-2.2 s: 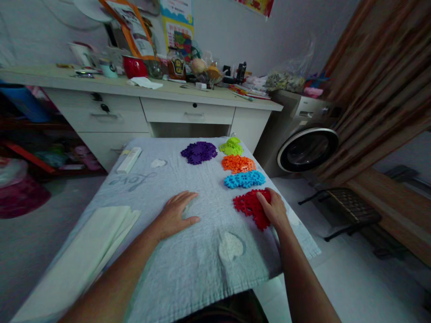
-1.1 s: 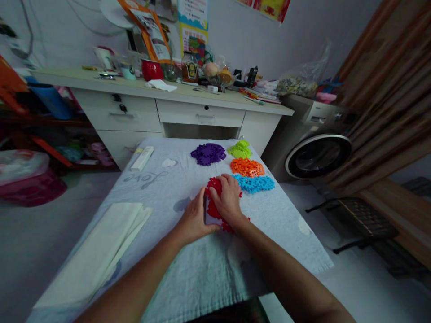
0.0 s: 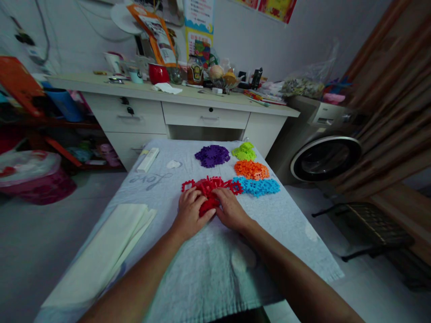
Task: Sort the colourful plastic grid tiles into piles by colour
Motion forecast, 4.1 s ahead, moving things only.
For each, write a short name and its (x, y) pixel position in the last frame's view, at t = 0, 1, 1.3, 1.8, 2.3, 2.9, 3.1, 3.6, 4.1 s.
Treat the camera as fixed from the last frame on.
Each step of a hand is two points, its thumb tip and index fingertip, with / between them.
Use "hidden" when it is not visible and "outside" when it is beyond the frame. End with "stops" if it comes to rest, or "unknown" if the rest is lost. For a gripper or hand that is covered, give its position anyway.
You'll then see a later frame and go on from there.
bunch of red grid tiles: (210, 192) (216, 195) (216, 195) (216, 195) (216, 195) (216, 195) (216, 195) (220, 216) (217, 213)
bunch of blue grid tiles: (258, 187) (252, 186) (245, 188) (235, 181) (209, 188) (210, 188) (209, 188) (208, 189) (204, 192)
left hand: (213, 209)/(209, 203) (199, 199)/(197, 192) (208, 207)/(210, 191) (211, 207)/(207, 203) (199, 199)/(194, 181) (196, 197)/(193, 187) (189, 197)/(190, 186) (214, 211)/(214, 197) (197, 198)/(200, 192)
right hand: (218, 207)/(211, 194) (259, 184)/(269, 177) (249, 186)/(259, 173) (231, 184)/(239, 165) (207, 190)/(209, 174) (220, 200)/(219, 189) (230, 193)/(226, 187) (217, 181)/(216, 174) (220, 191)/(220, 190)

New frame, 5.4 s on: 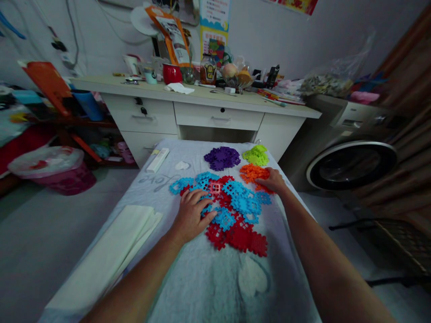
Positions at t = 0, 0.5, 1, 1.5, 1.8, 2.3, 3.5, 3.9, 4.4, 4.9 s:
bunch of orange grid tiles: (256, 175) (255, 177) (230, 190) (232, 189) (231, 193) (230, 191) (211, 195) (211, 191) (218, 184) (233, 192)
left hand: (215, 212)/(214, 205) (215, 213)/(214, 205) (217, 213)/(210, 187) (216, 213)/(214, 195) (212, 207)/(208, 192) (212, 207)/(206, 189) (214, 208)/(200, 179) (208, 203)/(201, 181) (205, 182)/(200, 173) (230, 211)/(227, 190)
right hand: (257, 179)/(265, 171) (262, 179)/(266, 175) (230, 178)/(231, 176) (239, 180)/(247, 166) (238, 183)/(243, 168) (244, 175)/(240, 162) (216, 201)/(211, 177) (220, 193)/(214, 178) (235, 174)/(230, 169) (243, 174)/(240, 170)

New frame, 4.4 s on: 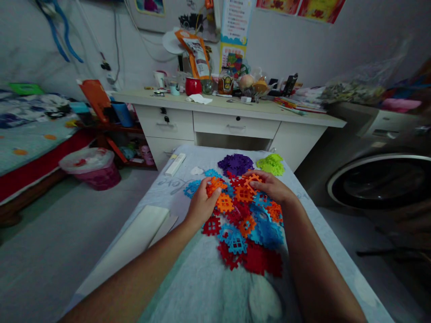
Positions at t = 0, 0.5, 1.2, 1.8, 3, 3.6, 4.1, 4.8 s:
bunch of blue grid tiles: (255, 231) (255, 231) (255, 231) (255, 231) (254, 232) (252, 202) (247, 207) (247, 207)
bunch of orange grid tiles: (232, 192) (246, 201) (234, 205) (232, 207) (227, 205) (228, 201) stops
left hand: (219, 189)/(214, 180) (243, 221)/(240, 199) (230, 209)/(230, 200) (214, 200)/(220, 186) (205, 193)/(207, 181) (215, 198)/(212, 186) (201, 187)/(201, 181) (206, 188)/(204, 180)
right hand: (250, 183)/(244, 177) (257, 183)/(254, 179) (246, 202)/(241, 193) (253, 194)/(244, 189) (253, 250)/(248, 209) (252, 195)/(255, 184) (241, 158)/(247, 153) (237, 162)/(239, 158)

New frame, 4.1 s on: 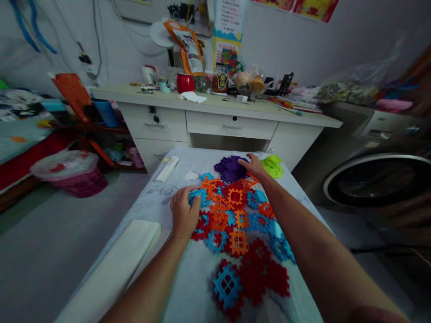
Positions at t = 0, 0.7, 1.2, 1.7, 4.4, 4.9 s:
bunch of purple grid tiles: (231, 168) (230, 169) (226, 192) (227, 195) (226, 207) (226, 207)
bunch of lime green grid tiles: (272, 167) (272, 167) (272, 167) (272, 167) hidden (236, 182)
right hand: (239, 160)/(245, 155) (235, 166)/(237, 161) (228, 172)/(227, 172) (218, 178)/(221, 168) unknown

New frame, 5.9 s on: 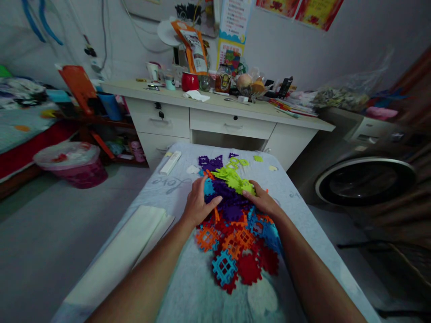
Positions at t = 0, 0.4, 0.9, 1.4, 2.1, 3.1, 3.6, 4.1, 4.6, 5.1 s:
bunch of purple grid tiles: (228, 197) (227, 198) (216, 192) (214, 194) (214, 198) stops
bunch of lime green grid tiles: (236, 179) (238, 180) (232, 188) (230, 187) (226, 185) (234, 192) stops
left hand: (219, 197)/(208, 177) (229, 209)/(215, 177) (208, 189)/(191, 172) (208, 189)/(195, 174) (208, 187)/(200, 173) (200, 184)/(194, 177) (201, 184)/(197, 177) stops
right hand: (242, 193)/(248, 182) (235, 200)/(238, 179) (236, 201)/(232, 182) unknown

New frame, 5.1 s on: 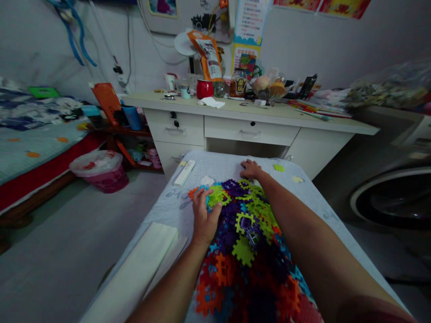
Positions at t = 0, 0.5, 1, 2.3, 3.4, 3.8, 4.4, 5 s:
bunch of red grid tiles: (257, 296) (257, 296) (257, 296) (257, 296) outside outside (275, 282) (253, 249)
bunch of blue grid tiles: (291, 267) (291, 267) (291, 267) (291, 267) (310, 273) (307, 272) (301, 261) (289, 249)
bunch of orange grid tiles: (218, 277) (218, 277) (218, 277) (218, 277) (242, 284) (244, 279) (246, 262) (258, 245)
left hand: (218, 203)/(214, 193) (218, 203)/(214, 194) (218, 203)/(214, 193) (219, 204)/(216, 195) outside/(232, 256) outside/(241, 254) (239, 277)/(239, 228) (254, 258)/(240, 210)
right hand: (242, 174)/(241, 165) (257, 183)/(259, 184) (251, 186)/(251, 181) (274, 182)/(273, 177) outside/(303, 259) (299, 321)/(295, 266) (278, 274)/(278, 233) (264, 257)/(262, 219)

